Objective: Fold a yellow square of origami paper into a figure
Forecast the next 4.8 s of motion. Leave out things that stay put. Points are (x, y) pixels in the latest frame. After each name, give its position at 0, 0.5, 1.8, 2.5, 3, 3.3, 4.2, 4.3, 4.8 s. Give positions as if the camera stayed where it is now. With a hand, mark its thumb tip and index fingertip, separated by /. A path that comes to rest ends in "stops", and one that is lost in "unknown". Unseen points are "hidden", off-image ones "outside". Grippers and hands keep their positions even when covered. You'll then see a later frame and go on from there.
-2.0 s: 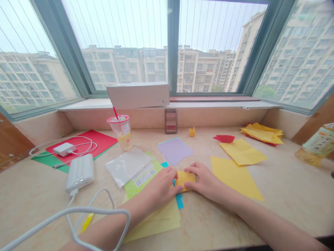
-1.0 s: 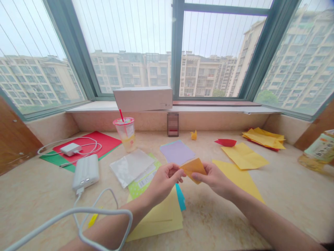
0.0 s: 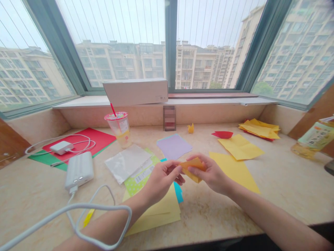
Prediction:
folded yellow origami paper: (193, 169) (192, 171) (192, 168) (187, 166) (184, 163) (185, 165) (184, 168) stops
left hand: (184, 167)/(186, 169) (184, 165)/(186, 166) (188, 171)/(188, 183) (189, 168)/(192, 179) (190, 170)/(194, 170) (192, 171)/(194, 171) (192, 172)/(194, 174) (192, 173)/(193, 173) (186, 168)/(194, 171)
right hand: (189, 169)/(187, 162) (193, 169)/(190, 171) (189, 168)/(188, 154) (191, 163)/(191, 152) (191, 164)/(187, 154) (190, 166)/(185, 155) (190, 166)/(189, 167) (192, 167)/(188, 169) (196, 170)/(186, 167)

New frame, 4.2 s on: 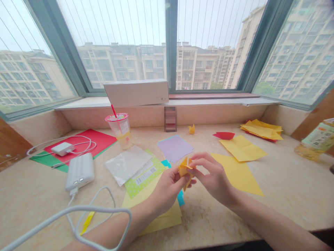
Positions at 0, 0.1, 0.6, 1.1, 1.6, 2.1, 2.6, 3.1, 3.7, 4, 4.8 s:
folded yellow origami paper: (185, 170) (185, 171) (187, 172) (187, 169) (190, 174) (186, 169) (187, 166) (187, 166) (186, 159) (187, 161) (186, 162)
left hand: (194, 175)/(195, 176) (194, 175)/(195, 175) (187, 170)/(195, 173) (187, 174)/(196, 174) (181, 176)/(194, 167) (185, 168)/(191, 171) (188, 168)/(191, 171) (189, 168)/(194, 172) (184, 167)/(188, 173) (183, 169)/(183, 153) (183, 171)/(184, 156)
right hand: (192, 168)/(191, 169) (193, 169)/(189, 171) (197, 172)/(187, 169) (199, 175)/(189, 176) (196, 170)/(192, 168) (190, 167)/(189, 171) (191, 162)/(188, 165) (190, 162)/(189, 167) (191, 162)/(187, 156) (193, 168)/(190, 153) (188, 170)/(189, 153)

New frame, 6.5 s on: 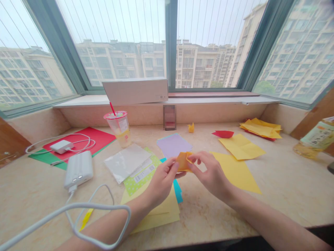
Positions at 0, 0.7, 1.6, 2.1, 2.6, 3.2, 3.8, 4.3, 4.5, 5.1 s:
folded yellow origami paper: (183, 162) (186, 161) (189, 165) (191, 167) (190, 166) (182, 164) (187, 164) (191, 172) (189, 173) (190, 169)
left hand: (183, 163)/(187, 160) (182, 164)/(192, 157) (186, 168)/(191, 160) (186, 169)/(192, 160) (184, 165)/(187, 159) (187, 170)/(186, 159) (183, 168)/(187, 161) (190, 179)/(187, 160) (181, 179)/(188, 163) (181, 170)/(185, 159)
right hand: (189, 164)/(189, 162) (188, 169)/(187, 169) (191, 161)/(189, 164) (193, 159)/(191, 158) (201, 159)/(193, 147) (192, 169)/(184, 159) (192, 164)/(189, 157) (194, 164)/(192, 165) (194, 165)/(192, 165) (195, 163)/(191, 160)

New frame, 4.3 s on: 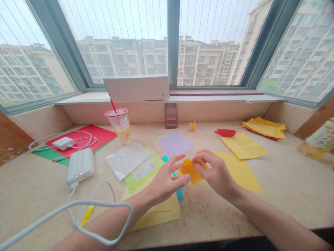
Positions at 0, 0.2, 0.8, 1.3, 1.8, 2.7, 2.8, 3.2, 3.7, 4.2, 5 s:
folded yellow origami paper: (192, 171) (190, 172) (191, 168) (186, 164) (181, 180) (190, 170) stops
left hand: (191, 177)/(188, 158) (182, 177)/(189, 162) (182, 168)/(186, 158) (192, 171)/(181, 149) (186, 175)/(186, 159) (179, 181)/(187, 157) (178, 182)/(187, 156) (179, 180)/(189, 158) (182, 183)/(192, 165) (182, 185)/(194, 166) (193, 185)/(190, 160)
right hand: (196, 163)/(194, 163) (195, 163)/(193, 163) (196, 161)/(193, 159) (187, 162)/(191, 164) (192, 178)/(183, 160) (199, 171)/(188, 158) (197, 173)/(187, 159) (200, 170)/(190, 163) (197, 166)/(191, 159) (199, 166)/(191, 159) (196, 164)/(191, 164)

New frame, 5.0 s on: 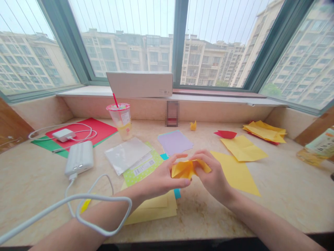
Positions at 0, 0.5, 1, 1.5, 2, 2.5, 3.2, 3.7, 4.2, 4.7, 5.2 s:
folded yellow origami paper: (188, 169) (187, 166) (186, 171) (184, 168) (183, 183) (182, 166) (185, 165) (192, 150) (181, 155) (186, 168) (190, 165)
left hand: (191, 183)/(190, 158) (182, 170)/(188, 160) (175, 175)/(189, 163) (179, 171)/(186, 172) (180, 181)/(184, 187) (181, 165)/(185, 161) (183, 165)/(186, 151) (178, 153)/(176, 148) (181, 157)/(186, 157) (180, 160)/(183, 151) (184, 167)/(185, 159)
right hand: (195, 163)/(190, 163) (199, 160)/(190, 159) (195, 170)/(188, 163) (203, 168)/(195, 160) (197, 195)/(186, 198) (195, 171)/(194, 151) (194, 166)/(190, 153) (196, 163)/(197, 161) (192, 165)/(188, 162) (187, 163)/(193, 154) (192, 160)/(195, 150)

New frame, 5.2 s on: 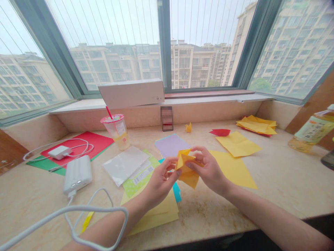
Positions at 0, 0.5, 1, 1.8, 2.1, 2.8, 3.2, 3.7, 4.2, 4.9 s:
folded yellow origami paper: (186, 168) (185, 166) (178, 160) (179, 162) (178, 160) (179, 159) (176, 161) (177, 162) (175, 166) (192, 163)
left hand: (181, 170)/(182, 163) (178, 164)/(181, 158) (170, 157)/(175, 153) (172, 159)/(174, 152) (171, 159)/(173, 154) (167, 159)/(175, 154) (168, 157)/(172, 150) (171, 160)/(172, 149) (171, 157)/(169, 147) (184, 161)/(186, 154)
right hand: (188, 163)/(190, 152) (191, 162)/(192, 148) (189, 164)/(187, 159) (192, 175)/(188, 178) (189, 178)/(185, 166) (190, 166)/(187, 163) (186, 184)/(181, 186) (189, 175)/(177, 175) (190, 181)/(181, 182) (191, 155)/(192, 148)

